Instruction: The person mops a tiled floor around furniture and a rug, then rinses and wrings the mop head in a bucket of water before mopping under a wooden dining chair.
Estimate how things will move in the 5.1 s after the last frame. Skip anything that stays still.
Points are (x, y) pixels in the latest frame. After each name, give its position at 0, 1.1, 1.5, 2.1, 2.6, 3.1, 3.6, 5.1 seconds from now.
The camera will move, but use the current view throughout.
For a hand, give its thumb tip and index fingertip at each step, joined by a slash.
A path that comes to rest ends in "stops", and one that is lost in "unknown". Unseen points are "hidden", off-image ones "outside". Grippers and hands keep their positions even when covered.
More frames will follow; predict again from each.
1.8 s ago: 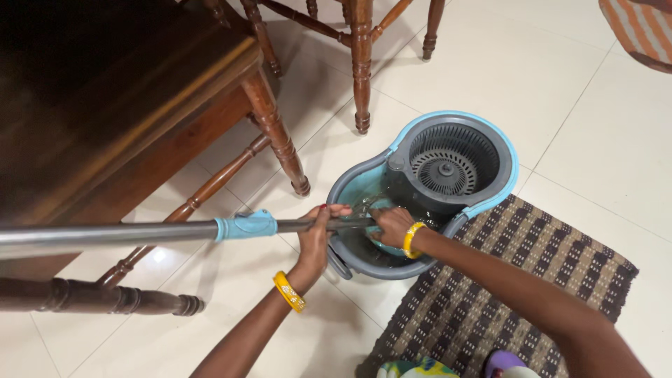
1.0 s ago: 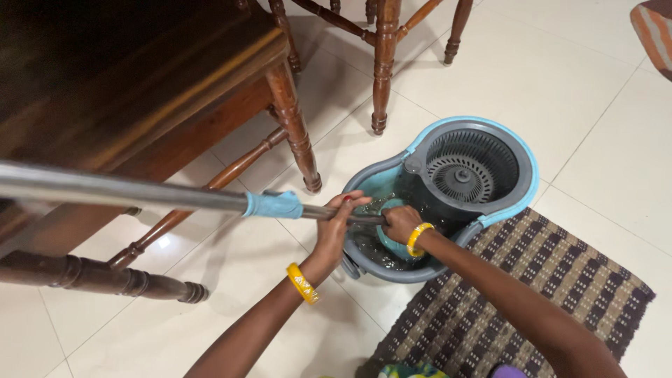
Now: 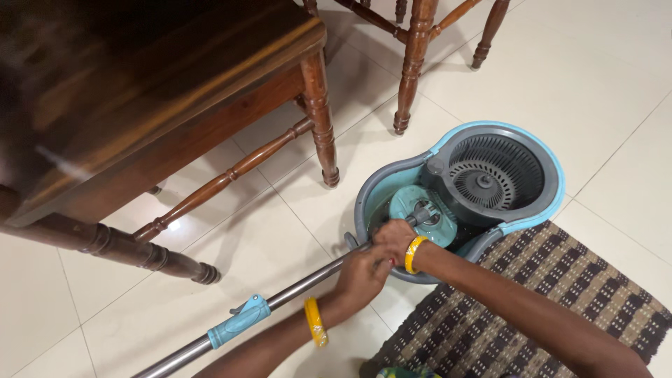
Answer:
spin mop with teal head and steel handle: (420, 215) (422, 228) (422, 235) (425, 248) (422, 244) (427, 259) (421, 272) (426, 282)
left hand: (392, 268)/(393, 254) (322, 288)/(320, 287) (360, 266)/(354, 264) (405, 209)/(406, 216) (404, 190)/(402, 195) (421, 210)/(426, 219) (410, 220)/(413, 224) (422, 217)/(418, 229)
right hand: (384, 252)/(383, 247) (428, 208)/(435, 202) (428, 203)/(441, 204) (423, 205)/(440, 223) (442, 192)/(450, 209) (412, 191)/(416, 210) (402, 207)/(412, 220) (423, 204)/(432, 218)

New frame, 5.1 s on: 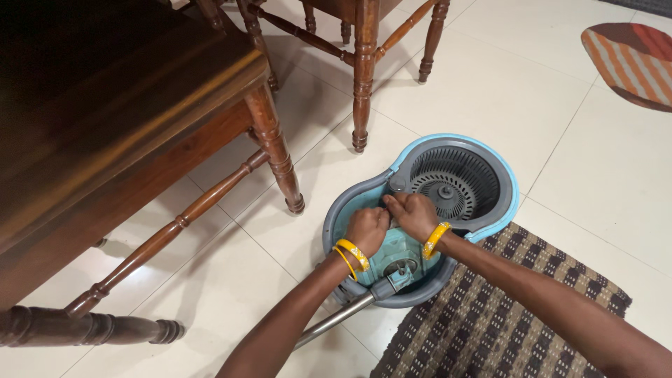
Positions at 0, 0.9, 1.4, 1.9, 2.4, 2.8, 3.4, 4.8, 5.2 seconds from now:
spin mop with teal head and steel handle: (395, 271) (390, 274) (386, 265) (383, 243) (383, 253) (389, 256) (392, 260) (387, 229) (394, 238)
left hand: (386, 210)/(384, 222) (394, 225)/(383, 213) (386, 221)/(380, 224) (369, 203)/(375, 200) (370, 206)/(364, 217) (378, 210)/(369, 211) (383, 206)/(375, 206) (374, 177)/(365, 195) (379, 187)/(378, 195)
right hand: (386, 197)/(396, 211) (366, 216)/(361, 190) (396, 172)/(380, 184) (426, 204)/(401, 211) (436, 199)/(405, 216) (415, 221)/(413, 228) (421, 223)/(413, 225) (441, 215)/(411, 219) (419, 217)/(395, 212)

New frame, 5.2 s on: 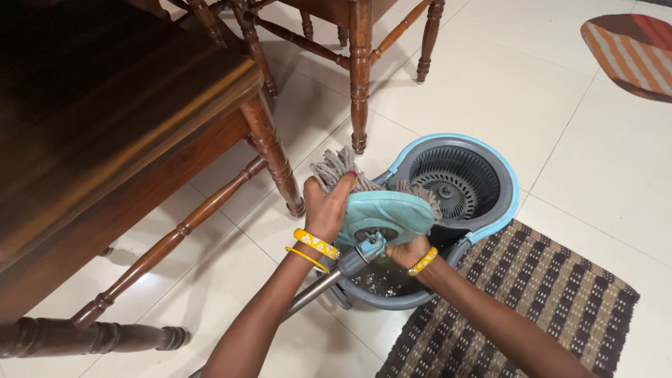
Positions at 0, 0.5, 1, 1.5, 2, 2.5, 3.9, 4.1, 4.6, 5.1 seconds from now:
spin mop with teal head and steel handle: (377, 230) (376, 238) (365, 243) (371, 254) (392, 283) (410, 287) (420, 289) (422, 293) (423, 296) (396, 263)
left hand: (353, 181)/(354, 189) (354, 179)/(355, 184) (341, 180)/(341, 179) (354, 188)/(346, 174) (383, 216)/(385, 203) (396, 221)/(389, 207) (418, 233)/(416, 223) (424, 238)/(418, 234) (423, 245)/(416, 238) (391, 221)/(372, 205)
right hand: (401, 207)/(378, 205) (397, 213)/(369, 215) (390, 217)/(363, 222) (390, 225)/(365, 235) (409, 241)/(383, 252) (429, 256)/(405, 270) (425, 266)/(405, 286) (422, 269)/(403, 289) (417, 255)/(399, 272) (413, 224)/(391, 237)

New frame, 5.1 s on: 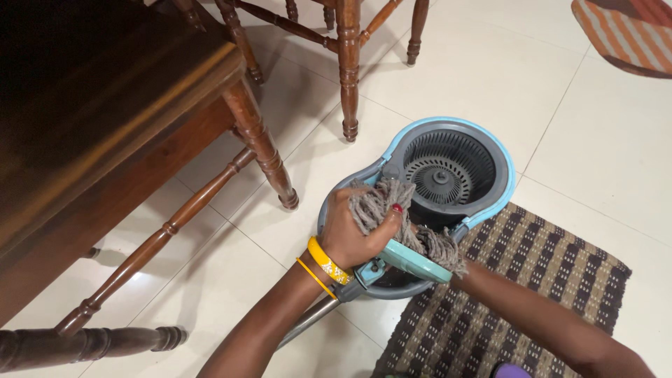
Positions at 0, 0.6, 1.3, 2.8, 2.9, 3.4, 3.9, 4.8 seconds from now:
spin mop with teal head and steel handle: (397, 257) (402, 269) (407, 283) (400, 272) (394, 264) (371, 225) (379, 227) (400, 154)
blue and grey spin mop bucket: (422, 205) (422, 205) (422, 205) (422, 205) (422, 205) (422, 205) (422, 205) (440, 215)
left hand: (395, 214)/(377, 197) (401, 222)/(400, 215) (407, 237)/(400, 234) (405, 228)/(393, 226) (400, 216)/(387, 220) (336, 150)/(338, 162) (350, 150)/(350, 164) (332, 208)/(328, 202)
right hand: (415, 218)/(392, 231) (410, 226)/(388, 242) (407, 242)/(388, 262) (407, 218)/(382, 232) (405, 215)/(380, 229) (440, 188)/(417, 205) (405, 216)/(405, 201) (420, 222)/(416, 219)

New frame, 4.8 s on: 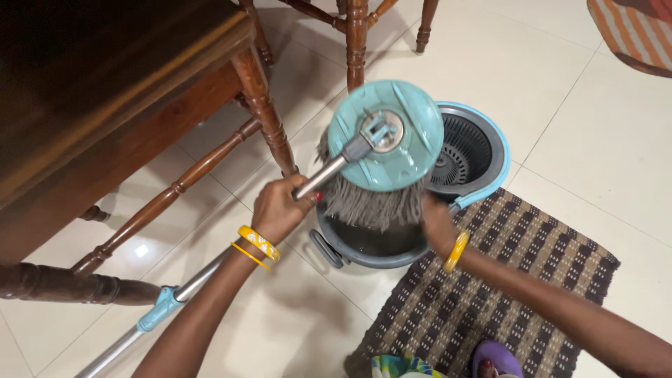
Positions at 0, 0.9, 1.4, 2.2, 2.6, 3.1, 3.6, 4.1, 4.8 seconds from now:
spin mop with teal head and steel handle: (378, 136) (368, 137) (373, 143) (376, 146) (383, 157) (397, 208) (384, 226) (373, 242) (366, 222)
blue and grey spin mop bucket: (420, 191) (449, 123) (494, 53) (488, 8) stops
left hand: (316, 197)/(312, 193) (320, 194)/(315, 191) (329, 192)/(326, 190) (333, 194)/(329, 192) (347, 219)/(343, 220) (337, 232)/(337, 216) (356, 234)/(349, 227) (306, 87)/(236, 30) (343, 90)/(333, 51)
right hand: (406, 204)/(403, 202) (426, 203)/(408, 184) (486, 121)/(490, 104) (434, 161)/(443, 138) (348, 207)/(339, 192) (350, 221)/(353, 219) (331, 233)/(334, 207) (352, 204)/(362, 213) (350, 185)/(366, 195)

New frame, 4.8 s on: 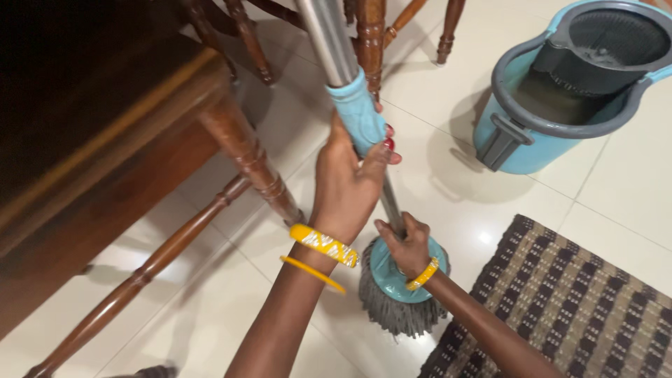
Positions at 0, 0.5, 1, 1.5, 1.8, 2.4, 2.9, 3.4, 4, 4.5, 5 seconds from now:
spin mop with teal head and steel handle: (399, 275) (414, 197) (428, 149) outside outside hidden hidden hidden hidden hidden hidden
left hand: (383, 144)/(374, 102) (366, 127)/(370, 83) (385, 106)/(393, 70) outside unknown
right hand: (379, 222)/(396, 234) (363, 181)/(363, 171) (375, 138)/(384, 139) unknown

